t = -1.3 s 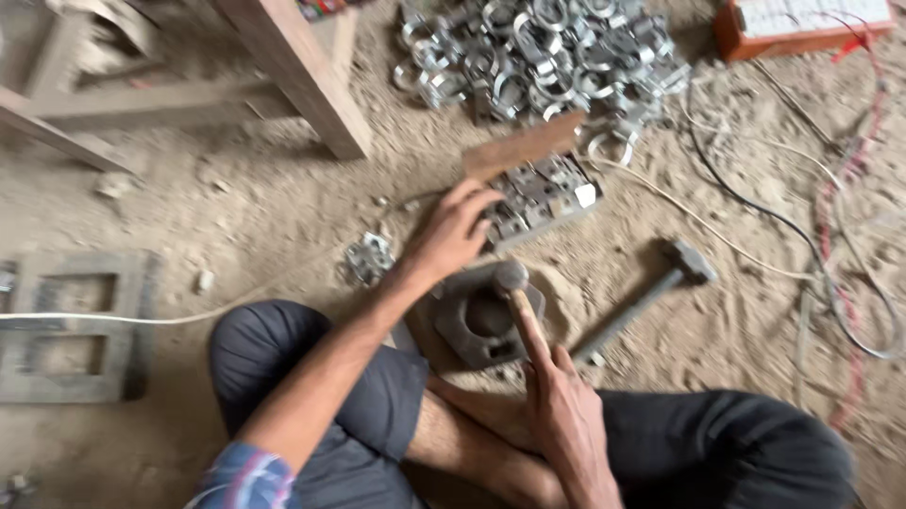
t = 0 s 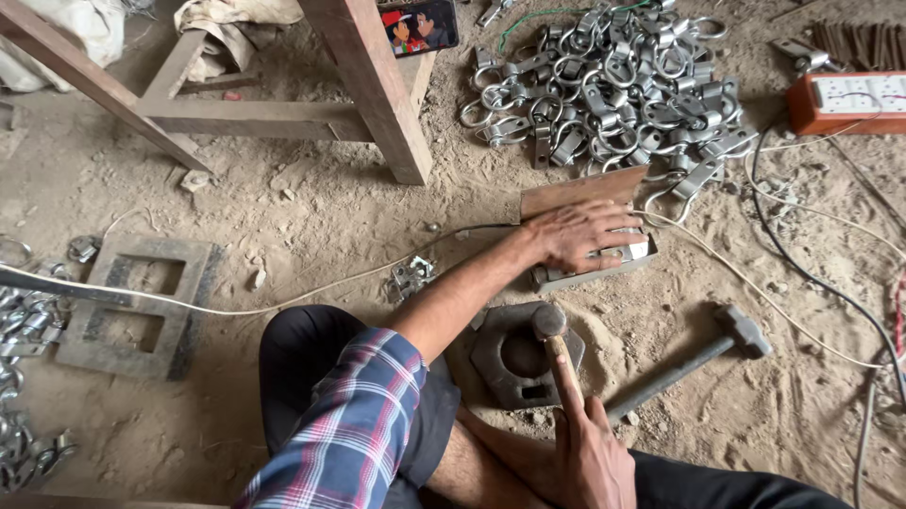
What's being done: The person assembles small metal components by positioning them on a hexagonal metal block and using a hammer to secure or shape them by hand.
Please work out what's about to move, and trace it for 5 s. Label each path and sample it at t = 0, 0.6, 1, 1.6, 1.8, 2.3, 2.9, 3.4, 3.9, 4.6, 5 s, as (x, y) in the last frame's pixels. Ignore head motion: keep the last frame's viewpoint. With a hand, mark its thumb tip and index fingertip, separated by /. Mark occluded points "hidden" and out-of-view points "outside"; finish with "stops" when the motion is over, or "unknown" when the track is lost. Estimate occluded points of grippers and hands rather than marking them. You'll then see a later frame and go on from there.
wooden-handled hammer: (565, 372) (562, 370) (561, 370) (562, 369) (561, 365) (564, 368) (562, 375) (564, 377) (562, 377) (535, 359) (540, 355)
small metal bracket with hole: hidden hidden hidden hidden hidden hidden hidden (500, 292) (520, 312) (515, 304) (512, 299)
left hand: (617, 264)/(641, 238) (611, 259)/(641, 237) (616, 274)/(646, 241) (622, 256)/(647, 236) (620, 243)/(648, 217) (431, 261)/(437, 248) (482, 296)/(486, 274) (502, 294)/(509, 279) (512, 296)/(521, 279) (471, 257)/(482, 247) (497, 308)/(517, 288)
right hand: (557, 416)/(568, 350) (558, 416)/(568, 351) (554, 416)/(565, 351) (555, 414)/(566, 349) (554, 412)/(564, 345) (553, 407)/(569, 344) (556, 417)/(568, 354) (558, 414)/(568, 351) (554, 416)/(563, 352) (532, 385)/(543, 331) (532, 392)/(542, 325)

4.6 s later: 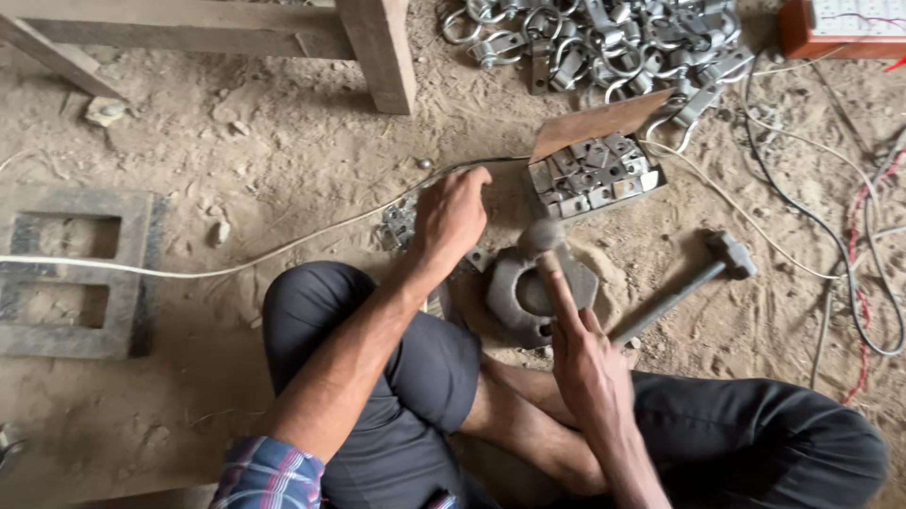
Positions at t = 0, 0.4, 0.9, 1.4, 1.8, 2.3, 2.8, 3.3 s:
wooden-handled hammer: (562, 296) (567, 290) (596, 302) (588, 307) (589, 310) (585, 312) (577, 303) (586, 307)
left hand: (472, 190)/(483, 178) (496, 245)/(517, 222) (500, 233)/(514, 227) (514, 245)/(515, 234) (502, 244)/(513, 242) (493, 230)/(519, 231) (498, 220)/(509, 218) (517, 241)/(519, 227)
right hand: (559, 321)/(571, 266) (559, 329)/(568, 259) (587, 339)/(600, 280) (583, 344)/(623, 335) (590, 342)/(603, 356) (601, 340)/(606, 351) (594, 327)/(597, 350) (598, 341)/(611, 319)

